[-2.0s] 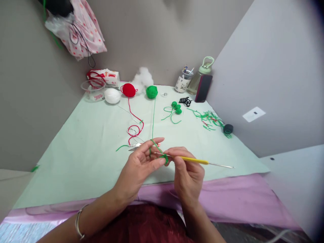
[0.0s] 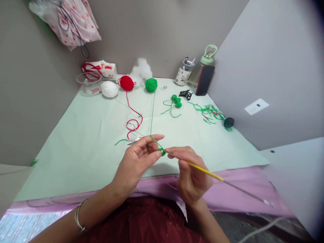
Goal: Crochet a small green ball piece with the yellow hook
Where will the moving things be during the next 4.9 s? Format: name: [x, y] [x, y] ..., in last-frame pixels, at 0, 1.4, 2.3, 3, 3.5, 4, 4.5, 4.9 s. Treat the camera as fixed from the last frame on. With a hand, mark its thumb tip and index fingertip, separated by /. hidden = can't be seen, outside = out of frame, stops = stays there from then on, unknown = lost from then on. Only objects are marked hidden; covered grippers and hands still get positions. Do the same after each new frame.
yellow-handled crochet hook: [205, 171] [205, 160] [197, 155] [204, 169] [204, 171] [192, 184] [178, 190] [177, 189]
small green crochet piece: [163, 153] [160, 151] [164, 153] [161, 152] [162, 153] [159, 151] [157, 148] [156, 147]
left hand: [164, 150]/[164, 138] [161, 149]/[162, 134] [168, 153]/[167, 139] [163, 151]/[163, 139] [162, 151]/[162, 138] [160, 150]/[161, 140] [156, 146]/[157, 142] [157, 145]/[156, 135]
right hand: [179, 160]/[171, 156] [183, 153]/[174, 153] [177, 150]/[171, 148] [179, 159]/[172, 156] [178, 161]/[171, 158] [167, 164]/[161, 159] [161, 164]/[158, 156] [161, 162]/[157, 157]

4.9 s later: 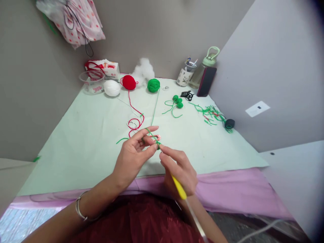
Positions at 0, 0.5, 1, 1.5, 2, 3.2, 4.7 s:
yellow-handled crochet hook: [179, 187] [195, 164] [177, 182] [203, 159] [194, 164] [189, 163] [207, 152]
small green crochet piece: [158, 145] [158, 147] [164, 150] [160, 151] [167, 154] [167, 150] [166, 155]
left hand: [159, 143]/[158, 134] [160, 146]/[158, 133] [167, 148]/[163, 132] [161, 151]/[161, 145] [169, 152]/[167, 134] [167, 145]/[163, 128] [168, 152]/[167, 134]
right hand: [163, 160]/[160, 155] [170, 154]/[165, 153] [164, 160]/[161, 153] [184, 153]/[180, 152] [175, 154]/[169, 151] [174, 149]/[167, 145] [189, 150]/[181, 152]

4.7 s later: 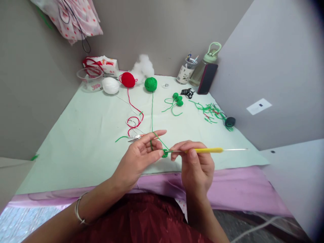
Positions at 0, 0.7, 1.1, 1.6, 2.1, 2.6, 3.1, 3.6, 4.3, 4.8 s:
yellow-handled crochet hook: [207, 151] [203, 177] [184, 182] [204, 153] [204, 156] [199, 152] [208, 162] [207, 154] [198, 147] [193, 144]
small green crochet piece: [165, 153] [164, 150] [164, 149] [166, 150] [160, 143] [165, 150] [163, 151] [161, 146] [160, 146] [165, 154]
left hand: [167, 150]/[167, 132] [168, 150]/[166, 134] [167, 147]/[168, 136] [168, 150]/[168, 135] [166, 144]/[167, 137] [166, 147]/[166, 135] [165, 147]/[166, 137] [164, 145]/[165, 135] [165, 146]/[165, 134] [170, 143]/[167, 145]
right hand: [189, 149]/[181, 150] [176, 161]/[169, 155] [168, 158]/[163, 153] [182, 147]/[177, 147] [178, 149]/[172, 146] [178, 146]/[172, 146] [182, 154]/[175, 153] [182, 149]/[173, 147] [182, 143]/[176, 144] [173, 141]/[168, 141]

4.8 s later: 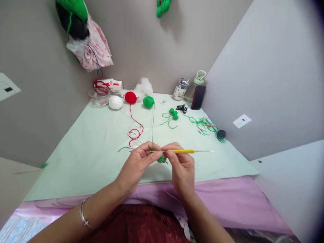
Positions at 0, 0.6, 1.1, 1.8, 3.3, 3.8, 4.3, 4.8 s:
yellow-handled crochet hook: [183, 151] [174, 125] [151, 134] [145, 146] [150, 139] [150, 136] [151, 139] [152, 135]
small green crochet piece: [161, 159] [156, 128] [152, 126] [149, 131] [148, 128] [148, 125] [146, 129] [147, 126]
left hand: [165, 150]/[163, 152] [161, 121]/[154, 126] [155, 119]/[149, 124] [154, 135]/[150, 136] [148, 124]/[151, 129] [149, 127]/[147, 129] [149, 132]/[147, 132] [150, 126]/[148, 127]
right hand: [167, 148]/[163, 149] [157, 132]/[159, 139] [156, 127]/[159, 134] [153, 124]/[154, 133] [150, 129]/[154, 131] [149, 120]/[149, 125] [150, 122]/[152, 129] [151, 119]/[152, 124]

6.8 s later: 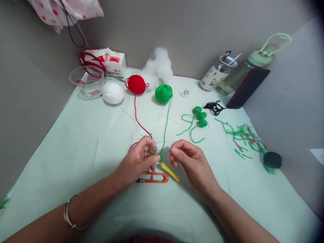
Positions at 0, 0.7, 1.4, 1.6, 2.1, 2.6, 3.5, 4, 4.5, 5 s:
yellow-handled crochet hook: [171, 172] hidden hidden [178, 164] stops
left hand: [164, 156]/[156, 149] [162, 154]/[161, 161] [161, 156]/[157, 157] [160, 157]/[158, 160] [160, 160]/[159, 162] [161, 159]/[161, 163] [162, 153]/[160, 159] [162, 153]/[158, 158] [163, 155]/[158, 153] [162, 154]/[158, 154]
right hand: [170, 146]/[171, 154] [163, 161]/[160, 165] [164, 161]/[157, 161] [166, 157]/[162, 162] [161, 156]/[164, 159] [161, 155]/[166, 159] [164, 157]/[163, 159] [166, 157]/[166, 162] [164, 158]/[165, 163] [161, 160]/[163, 161]

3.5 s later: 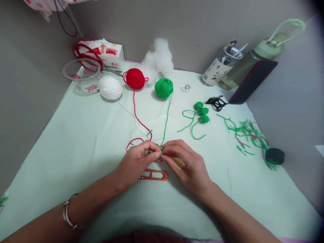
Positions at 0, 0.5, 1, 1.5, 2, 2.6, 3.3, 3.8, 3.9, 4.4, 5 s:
small green crochet piece: [162, 151] [162, 152] [162, 154] [161, 153] [162, 156] [158, 157] [160, 162] [155, 149] [155, 147] [152, 143] [158, 150]
orange thread snips: [152, 175] [152, 175] [152, 175] [152, 175] [152, 175] [152, 175] [152, 175] [152, 175] [144, 175] [178, 145] [182, 137]
left hand: [162, 151]/[160, 156] [162, 150]/[158, 155] [163, 152]/[159, 150] [162, 152]/[158, 151] [164, 154]/[163, 154] [162, 161]/[158, 151] [160, 162]/[156, 159] [159, 145]/[154, 145] [158, 144]/[154, 143] [153, 139]/[151, 139] [158, 145]/[157, 144]
right hand: [165, 155]/[163, 156] [167, 155]/[167, 160] [164, 155]/[165, 160] [162, 157]/[163, 159] [164, 155]/[164, 159] [162, 159]/[163, 168] [166, 158]/[165, 167] [151, 184]/[153, 175] [150, 181]/[152, 178] [180, 147]/[173, 147] [181, 138]/[178, 138]

